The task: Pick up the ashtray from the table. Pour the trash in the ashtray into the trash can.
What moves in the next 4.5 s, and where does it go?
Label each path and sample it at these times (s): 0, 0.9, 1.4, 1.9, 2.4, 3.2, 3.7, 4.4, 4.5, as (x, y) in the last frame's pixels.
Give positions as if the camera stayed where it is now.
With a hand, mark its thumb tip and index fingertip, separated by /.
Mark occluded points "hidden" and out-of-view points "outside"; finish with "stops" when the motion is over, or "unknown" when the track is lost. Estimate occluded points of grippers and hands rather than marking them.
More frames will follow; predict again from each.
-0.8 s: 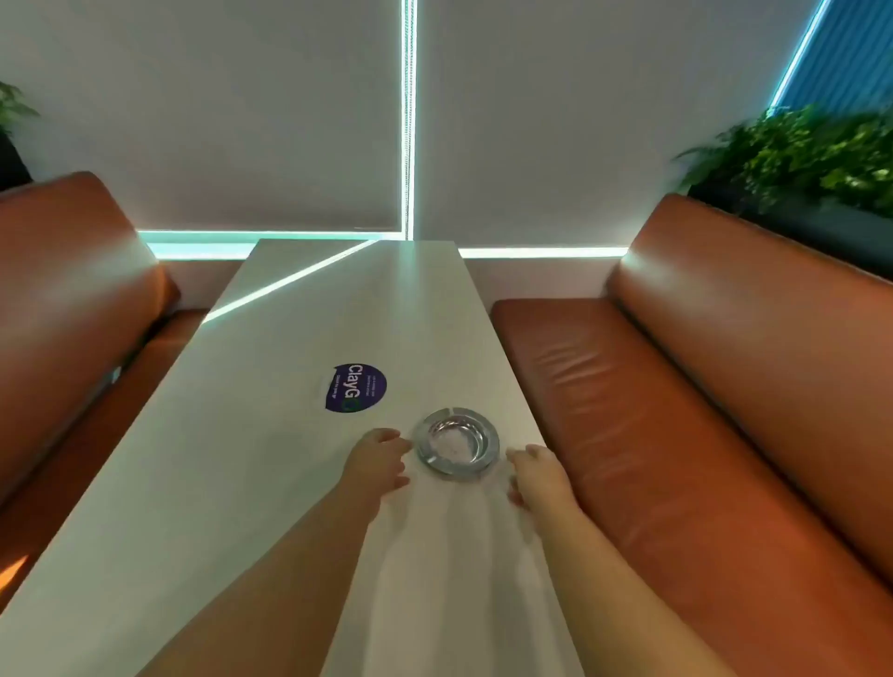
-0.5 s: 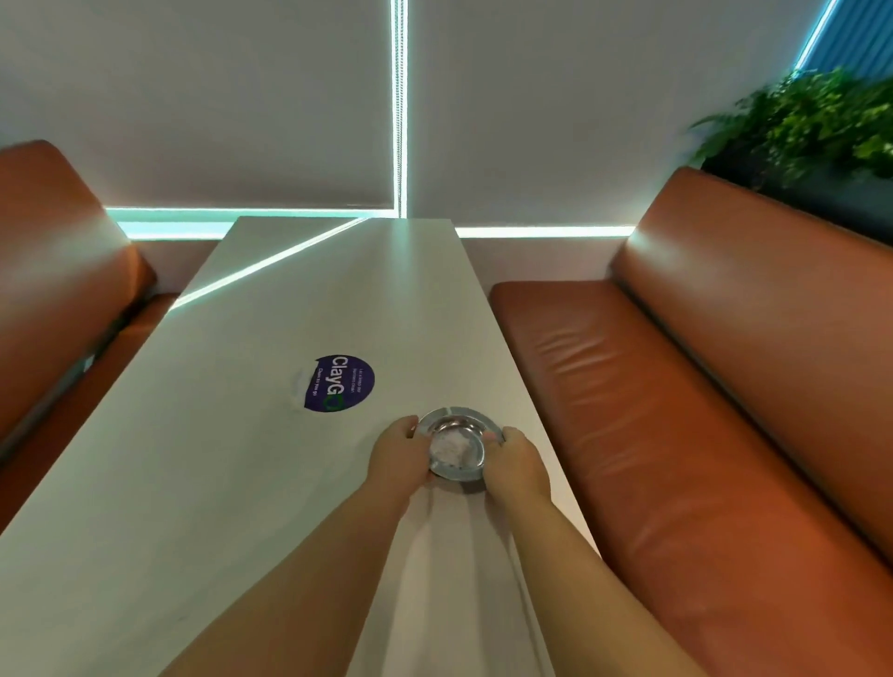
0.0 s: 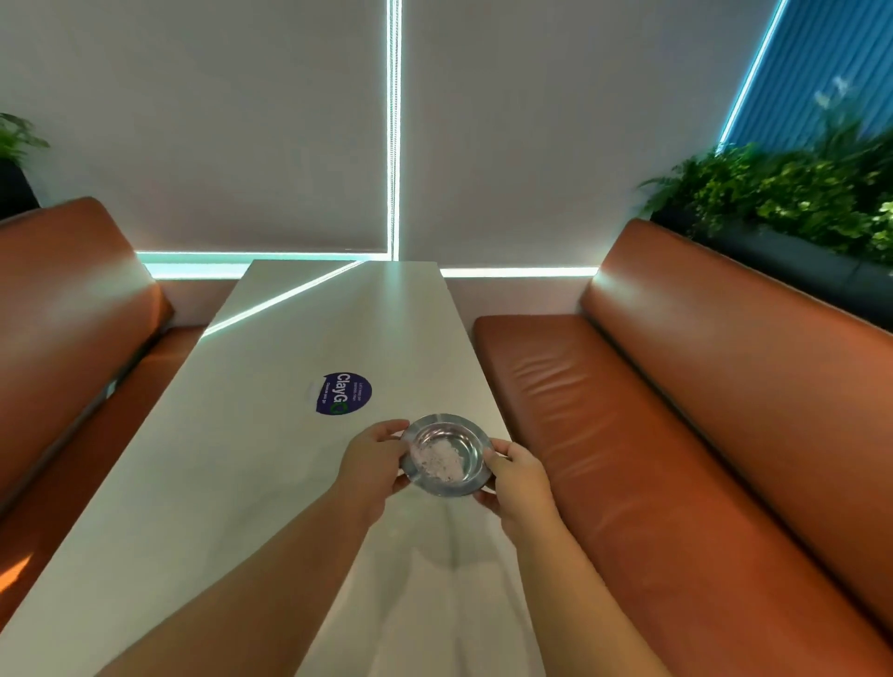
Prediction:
round metal ashtray: (446, 455) outside outside outside outside outside outside outside outside
white scraps of trash: (441, 462) outside outside outside outside hidden hidden hidden hidden
left hand: (408, 446)/(411, 426) outside outside outside outside outside outside stops
right hand: (483, 453)/(476, 444) outside outside outside outside outside outside outside outside

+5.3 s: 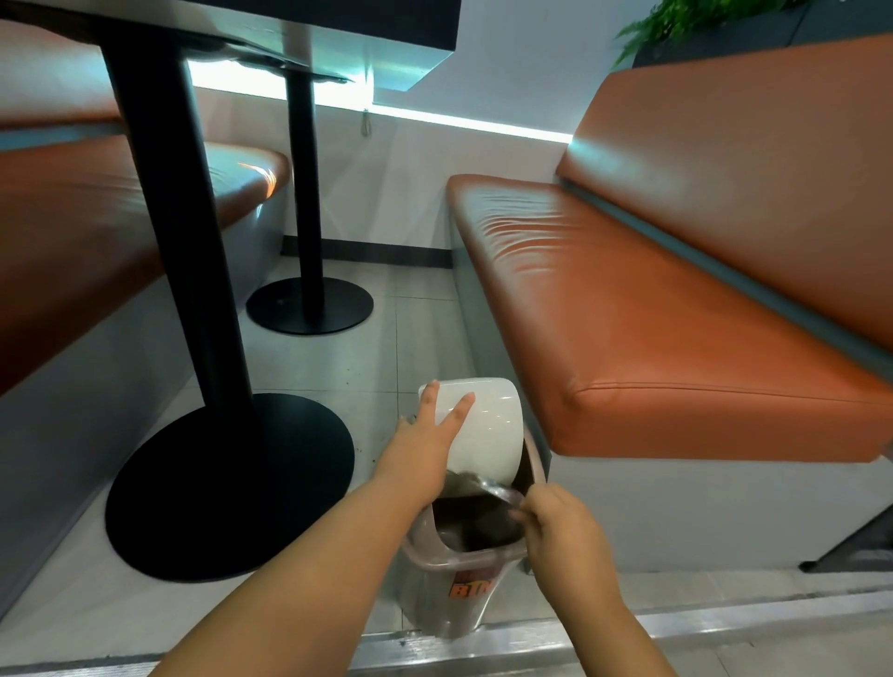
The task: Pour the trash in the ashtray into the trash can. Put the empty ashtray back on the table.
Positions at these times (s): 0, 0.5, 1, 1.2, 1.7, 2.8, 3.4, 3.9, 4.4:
round metal ashtray: (488, 489) (491, 480) (477, 512) (486, 508) (514, 419) outside outside (250, 15) (257, 27)
white swing lid of the trash can: (474, 431) (475, 433) (477, 438) (477, 439) (479, 487) hidden hidden hidden hidden
left hand: (441, 474)/(467, 391) (433, 472)/(466, 390) (428, 470)/(470, 391) (441, 475)/(472, 391) (464, 379)/(472, 384) outside outside outside/(230, 7) (224, 12)/(232, 31)
right hand: (514, 511)/(527, 529) (525, 512)/(526, 523) (519, 531)/(522, 541) (522, 505)/(533, 519) (553, 427)/(551, 437) outside outside (277, 8)/(276, 17) (283, 21)/(277, 26)

